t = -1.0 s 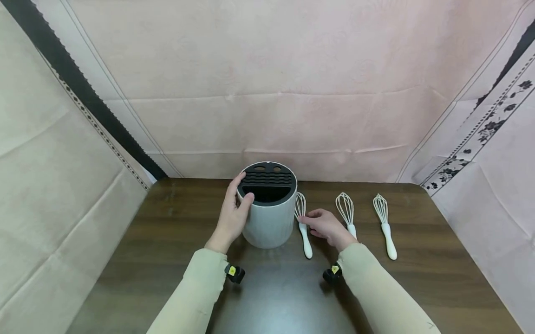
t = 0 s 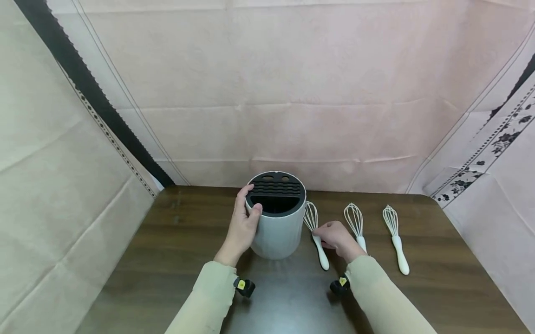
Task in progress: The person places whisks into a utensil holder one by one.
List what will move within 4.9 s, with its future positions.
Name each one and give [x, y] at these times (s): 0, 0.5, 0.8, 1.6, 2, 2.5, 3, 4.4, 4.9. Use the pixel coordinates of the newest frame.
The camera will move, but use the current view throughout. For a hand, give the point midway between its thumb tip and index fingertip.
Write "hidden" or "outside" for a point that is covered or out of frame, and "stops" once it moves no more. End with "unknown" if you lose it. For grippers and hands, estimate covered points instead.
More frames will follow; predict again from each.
white whisk: [316, 235] [316, 234] [321, 234] [352, 184] [333, 181] [307, 187] [302, 189] [280, 199] [281, 198]
right hand: [313, 234] [314, 234] [318, 232] [355, 179] [336, 176] [308, 184] [304, 186] [299, 188] [328, 195]

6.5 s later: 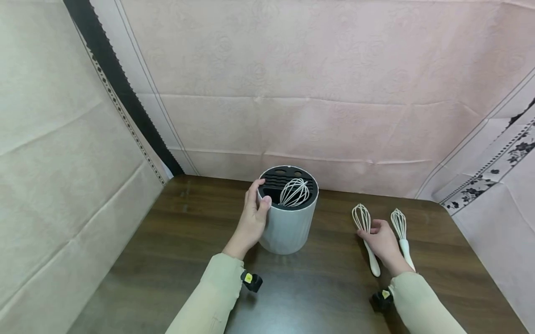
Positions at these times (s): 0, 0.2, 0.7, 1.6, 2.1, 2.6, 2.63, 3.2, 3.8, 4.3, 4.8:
white whisk: [366, 238] [367, 238] [366, 236] [379, 181] [358, 156] [310, 159] [306, 162] [295, 170] [287, 174] [280, 179] [279, 178]
right hand: [365, 226] [365, 227] [364, 225] [386, 175] [365, 150] [314, 152] [312, 152] [299, 162] [289, 166] [284, 170] [288, 163]

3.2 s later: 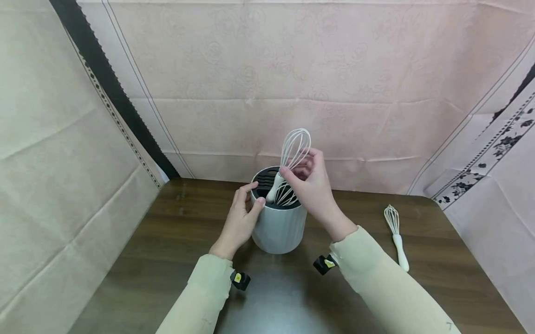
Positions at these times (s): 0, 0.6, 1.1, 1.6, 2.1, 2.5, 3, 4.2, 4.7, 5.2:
white whisk: [286, 169] [278, 173] [272, 178] [272, 177] [267, 185] stops
right hand: [290, 161] [281, 165] [276, 169] [279, 162] [277, 173] [304, 174] [335, 189] [397, 219] [395, 227] [390, 226]

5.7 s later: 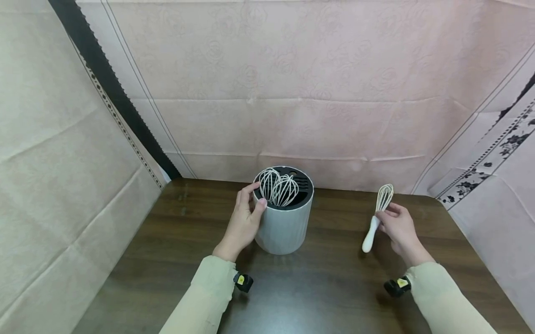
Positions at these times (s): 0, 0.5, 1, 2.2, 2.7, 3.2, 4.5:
slim white whisk: [377, 216] [363, 201] [359, 184] [325, 181] [314, 185] [310, 184] [300, 184]
right hand: [383, 208] [370, 191] [362, 177] [334, 174] [319, 178] [312, 179] unknown

